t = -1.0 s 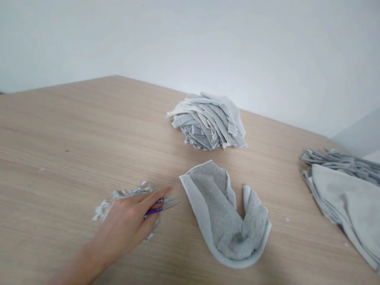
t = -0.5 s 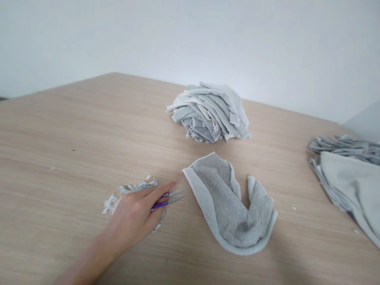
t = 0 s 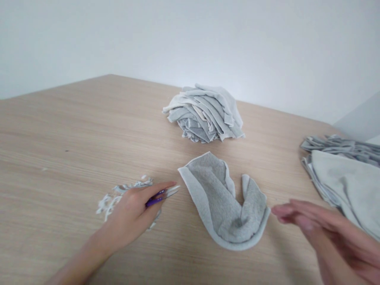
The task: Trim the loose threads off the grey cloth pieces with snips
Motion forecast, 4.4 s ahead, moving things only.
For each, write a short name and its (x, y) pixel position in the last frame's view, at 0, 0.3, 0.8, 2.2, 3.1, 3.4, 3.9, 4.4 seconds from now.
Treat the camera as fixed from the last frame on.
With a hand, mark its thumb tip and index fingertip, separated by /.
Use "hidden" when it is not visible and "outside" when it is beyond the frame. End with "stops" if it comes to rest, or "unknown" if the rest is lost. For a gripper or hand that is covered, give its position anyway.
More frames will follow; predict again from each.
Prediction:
purple thread snips: (161, 196) (163, 206) (204, 214) (190, 230) (182, 189) (183, 163) (189, 170) (185, 168)
grey cloth piece with pale hem: (224, 209) (224, 209) (230, 211) (247, 218) (246, 219) (247, 213) stops
left hand: (162, 196)/(174, 186) (182, 207)/(188, 198) (203, 220)/(214, 198) (179, 226)/(182, 228) (179, 185)/(189, 184) (189, 165)/(193, 169) (201, 176)/(193, 179) (196, 172)/(196, 174)

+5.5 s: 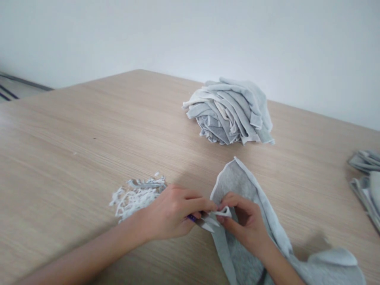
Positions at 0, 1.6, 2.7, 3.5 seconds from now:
grey cloth piece with pale hem: (258, 241) (241, 224) (244, 231) (255, 233)
left hand: (194, 209)/(217, 212) (206, 228)/(209, 240) (205, 240)/(216, 235) (205, 248)/(217, 237)
right hand: (217, 215)/(217, 212) (230, 244)/(229, 229) (240, 258)/(237, 227) (248, 268)/(237, 254)

